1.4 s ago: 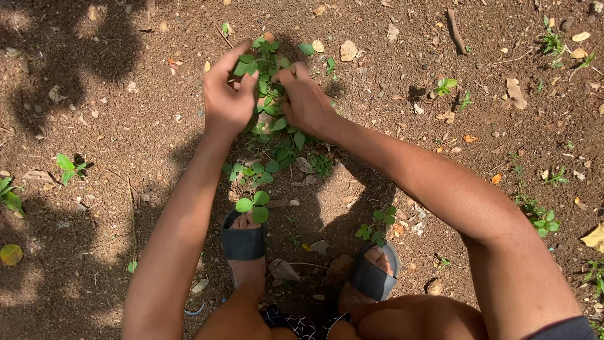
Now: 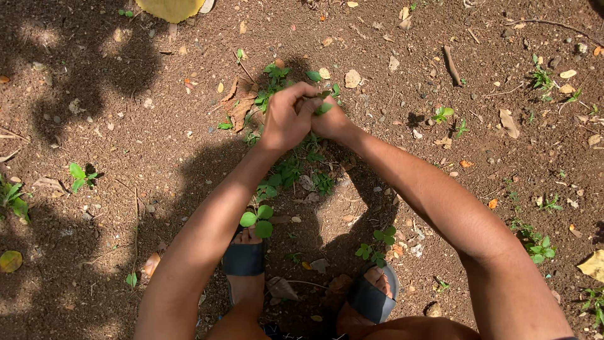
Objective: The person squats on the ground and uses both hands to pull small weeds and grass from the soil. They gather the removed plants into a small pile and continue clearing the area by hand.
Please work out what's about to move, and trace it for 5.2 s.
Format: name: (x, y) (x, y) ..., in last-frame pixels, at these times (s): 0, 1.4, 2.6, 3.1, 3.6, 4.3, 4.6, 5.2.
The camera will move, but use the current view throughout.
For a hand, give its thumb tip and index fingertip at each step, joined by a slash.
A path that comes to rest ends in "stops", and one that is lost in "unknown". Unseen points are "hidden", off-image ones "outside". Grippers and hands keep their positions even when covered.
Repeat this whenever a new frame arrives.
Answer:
bunch of green weeds: (283, 87) (305, 79) (292, 95) (268, 107) (284, 106) (284, 111) (289, 108) (288, 107)
left hand: (317, 98)/(324, 96) (286, 91)/(296, 90) (274, 111)/(277, 112) (260, 118)/(255, 99) (268, 113)/(279, 112) (268, 120)/(272, 102) (282, 120)/(283, 106) (276, 108)/(279, 111)
right hand: (296, 110)/(297, 121) (285, 114)/(290, 112) (316, 70)/(311, 66) (280, 100)/(280, 101) (295, 112)/(296, 108) (294, 107)/(293, 110) (290, 115)/(295, 113) (296, 118)/(302, 116)

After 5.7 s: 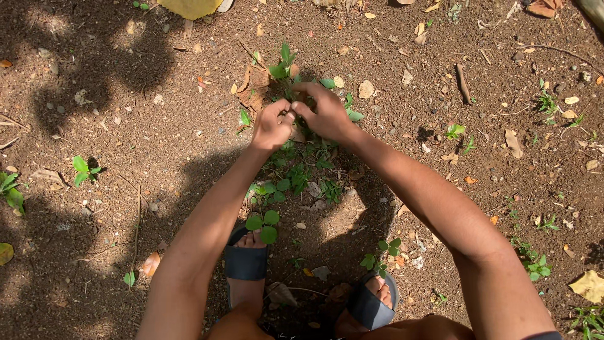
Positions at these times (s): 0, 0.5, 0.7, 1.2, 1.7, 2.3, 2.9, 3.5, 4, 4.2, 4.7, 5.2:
bunch of green weeds: (286, 80) (304, 113) (309, 122) (316, 120) (291, 111) (284, 108) (277, 112) (313, 124) (309, 119) (308, 120) (311, 120) (338, 139)
crumpled brown dry leaf: (252, 87) (252, 87) (252, 87) (270, 83) (257, 85) stops
smooth tan dry leaf: (297, 137) (297, 137) (297, 137) (297, 137) (297, 137) (297, 137) (297, 137) (297, 137) (297, 137) (297, 137) (297, 137) (284, 130)
left hand: (289, 114)/(295, 117) (285, 93)/(293, 83) (283, 93)/(294, 83) (294, 95)/(300, 95) (270, 115)/(276, 106) (286, 110)/(287, 97) (286, 113)/(285, 104) (294, 116)/(297, 113) (290, 112)/(298, 117) (294, 107)/(298, 113) (296, 122)/(298, 100) (324, 132)/(333, 124)
right hand: (293, 105)/(292, 86) (305, 128)/(305, 147) (318, 146)/(307, 146) (336, 163)/(333, 153) (294, 115)/(294, 101) (290, 93)/(283, 100) (288, 99)/(279, 109) (334, 124)/(325, 131) (322, 141)/(313, 127) (318, 137)/(311, 129) (323, 140)/(321, 138) (367, 137)/(374, 118)

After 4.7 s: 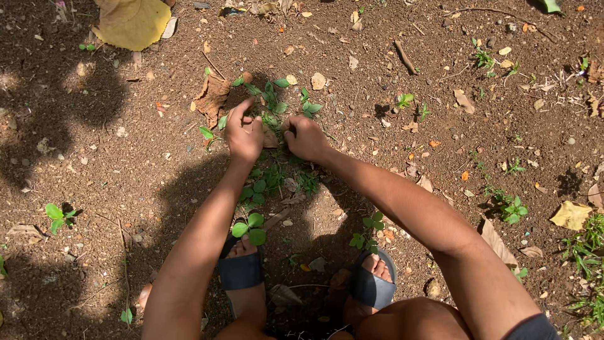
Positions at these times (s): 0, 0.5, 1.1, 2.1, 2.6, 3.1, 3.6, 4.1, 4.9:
bunch of green weeds: (273, 118) (300, 128) (310, 107) (311, 111) (313, 112) (313, 112) (272, 129) (278, 129) (280, 117)
smooth tan dry leaf: (270, 138) (245, 129) (241, 143) stops
left hand: (255, 120)/(251, 98) (285, 124)/(291, 115) (284, 135)/(284, 130) (301, 118)/(295, 120) (292, 118)/(297, 115) (290, 116)/(295, 114) (316, 140)/(323, 134) (300, 153)/(293, 153) (272, 129)/(259, 109)
right hand: (287, 134)/(285, 132) (326, 121)/(328, 101) (324, 112)/(317, 110) (324, 122)/(323, 116) (324, 144)/(327, 144) (329, 137)/(332, 135) (311, 179)/(311, 175) (326, 128)/(323, 112) (314, 129)/(310, 132)

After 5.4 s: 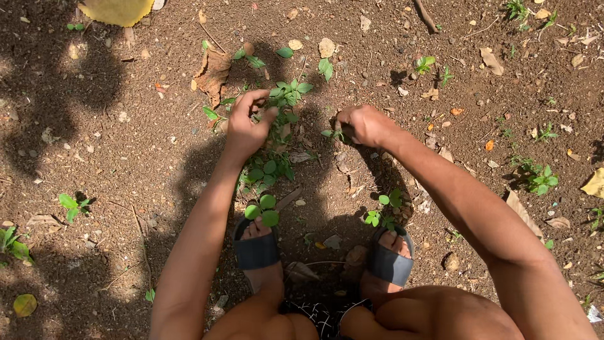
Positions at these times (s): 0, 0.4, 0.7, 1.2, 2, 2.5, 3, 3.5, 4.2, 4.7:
weed with three round leaves: (263, 210) (263, 210) (263, 210) (263, 210) (263, 210) (243, 144) (254, 154) (273, 179) (260, 159) (272, 160)
smooth tan dry leaf: (245, 128) (245, 128) (245, 128) (245, 128) (236, 125) (261, 144) (265, 133) (268, 124) (273, 128) (280, 123)
left hand: (281, 108)/(269, 94) (285, 121)/(287, 112) (334, 139)/(337, 124) (323, 118)/(325, 120) (251, 181)/(250, 162) (246, 164)/(250, 167) (242, 154)/(244, 153) (270, 171)/(272, 163) (269, 160)/(269, 149) (267, 167)/(265, 157)
right hand: (353, 135)/(338, 127) (349, 127)/(349, 128) (348, 135)/(355, 140) (347, 131)/(348, 125) (287, 144)/(265, 130) (284, 151)/(301, 151) (265, 168)/(268, 162) (290, 128)/(289, 129) (261, 164)/(255, 162) (276, 147)/(272, 147)

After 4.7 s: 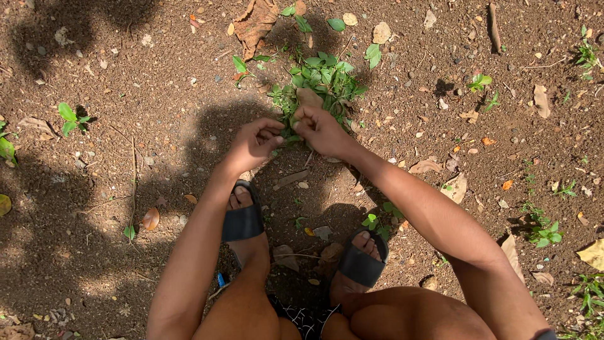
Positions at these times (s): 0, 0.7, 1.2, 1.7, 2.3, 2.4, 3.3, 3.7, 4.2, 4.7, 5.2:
smooth tan dry leaf: (309, 98) (317, 101) (317, 101) (317, 101) (317, 101) (317, 101) (317, 101) (326, 78) (321, 92) stops
left hand: (281, 140)/(281, 129) (274, 137)/(271, 132) (263, 109)/(267, 93) (279, 149)/(282, 140) (274, 99)/(279, 91) (272, 106)/(278, 95) (275, 132)/(275, 141) (284, 132)/(286, 133) (260, 137)/(268, 126) (271, 151)/(278, 136) (289, 115)/(290, 111)
right hand: (296, 122)/(292, 121) (296, 131)/(282, 112) (294, 130)/(289, 125) (297, 124)/(282, 115) (271, 149)/(275, 137) (274, 148)/(272, 139) (275, 131)/(278, 124) (293, 98)/(294, 106) (278, 146)/(269, 129) (282, 142)/(262, 136) (303, 120)/(291, 106)

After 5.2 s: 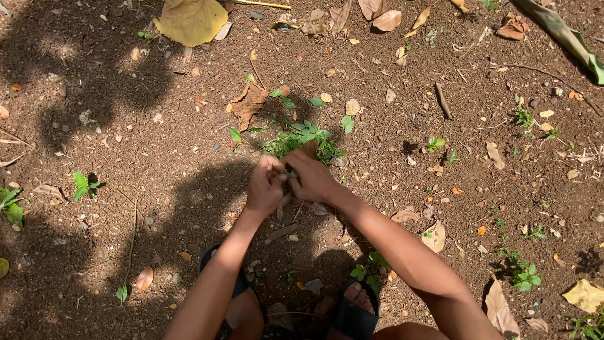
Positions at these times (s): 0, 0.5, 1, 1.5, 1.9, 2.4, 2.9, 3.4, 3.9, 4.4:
bunch of green weeds: (302, 144) (294, 143) (295, 144) (301, 157) (308, 161) (303, 165) (306, 166) (309, 161) (307, 164) (307, 159)
smooth tan dry leaf: (308, 150) (303, 157) (303, 152) (319, 147) (330, 144) (314, 154) (318, 145) (317, 153) stops
left hand: (277, 173)/(278, 170) (274, 156)/(264, 136) (287, 154)/(275, 133) (308, 114)/(298, 93) (318, 121)/(315, 114) (318, 119)/(313, 109) (316, 147)/(309, 114) (317, 181)/(310, 145) (315, 195)/(312, 160) (306, 168)/(306, 155)
right hand: (290, 177)/(279, 165) (316, 144)/(327, 119) (303, 137)/(315, 106) (305, 140)/(304, 123) (330, 131)/(340, 106) (304, 135)/(310, 133) (313, 146)/(314, 126) (314, 145)/(311, 133) (332, 148)/(329, 135) (323, 150)/(327, 129)

